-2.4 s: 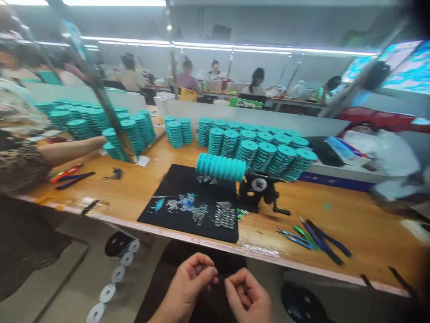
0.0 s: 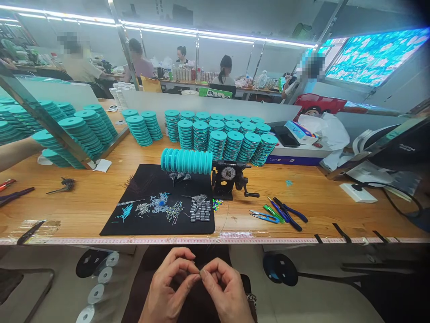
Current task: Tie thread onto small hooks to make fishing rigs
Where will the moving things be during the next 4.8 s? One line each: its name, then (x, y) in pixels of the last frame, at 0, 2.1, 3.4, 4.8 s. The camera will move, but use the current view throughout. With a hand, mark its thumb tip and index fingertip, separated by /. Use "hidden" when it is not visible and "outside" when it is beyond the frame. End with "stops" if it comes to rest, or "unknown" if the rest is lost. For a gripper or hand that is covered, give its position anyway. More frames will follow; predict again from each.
thin fishing line rig: (200, 272) (203, 269) (193, 265) (199, 276)
tiny silver metal fitting: hidden (141, 208) (182, 257) (198, 275)
left hand: (199, 274)/(199, 278) (140, 209)/(141, 212) (178, 258)/(179, 250) (198, 278)/(200, 276)
right hand: (202, 271)/(203, 286) (206, 265)/(211, 281) (210, 277)/(206, 289) (203, 280)/(203, 289)

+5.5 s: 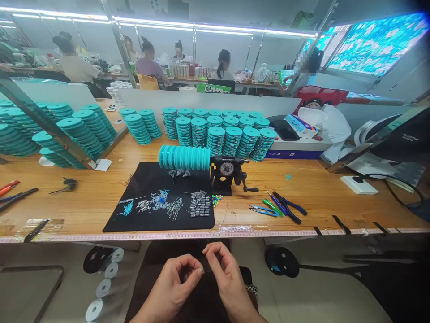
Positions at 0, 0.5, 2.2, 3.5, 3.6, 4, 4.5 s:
thin fishing line rig: (204, 262) (211, 256) (200, 277) (197, 271) (196, 271) (199, 267) (196, 270)
small blue tube sleeve: hidden hidden (200, 277) hidden hidden (197, 269) hidden
tiny silver metal fitting: (202, 270) (200, 270) (197, 278) hidden hidden (193, 269) hidden
right hand: (210, 252)/(207, 258) (231, 236)/(227, 243) (200, 282)/(197, 281) (198, 270)/(198, 277) (198, 268)/(199, 276) (195, 273)/(195, 274) (202, 272)/(198, 276)

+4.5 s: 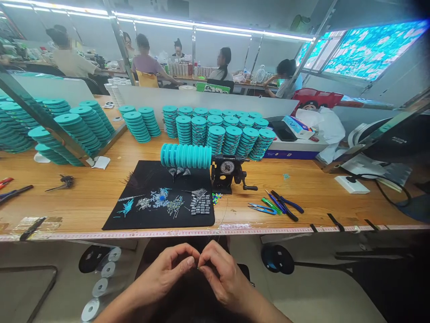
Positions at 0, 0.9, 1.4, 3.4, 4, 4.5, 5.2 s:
thin fishing line rig: (198, 266) (201, 269) (201, 251) hidden hidden hidden (222, 219)
left hand: (198, 260)/(202, 265) (203, 270)/(195, 278) (193, 260)/(185, 271) unknown
right hand: (205, 268)/(200, 272) (206, 271)/(203, 275) (221, 244)/(217, 246) unknown

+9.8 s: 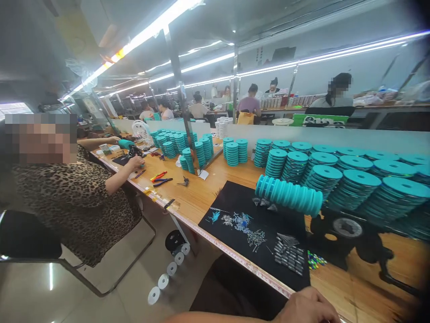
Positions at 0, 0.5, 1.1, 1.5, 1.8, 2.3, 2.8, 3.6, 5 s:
thin fishing line rig: hidden outside outside outside (332, 320) outside outside outside (325, 319)

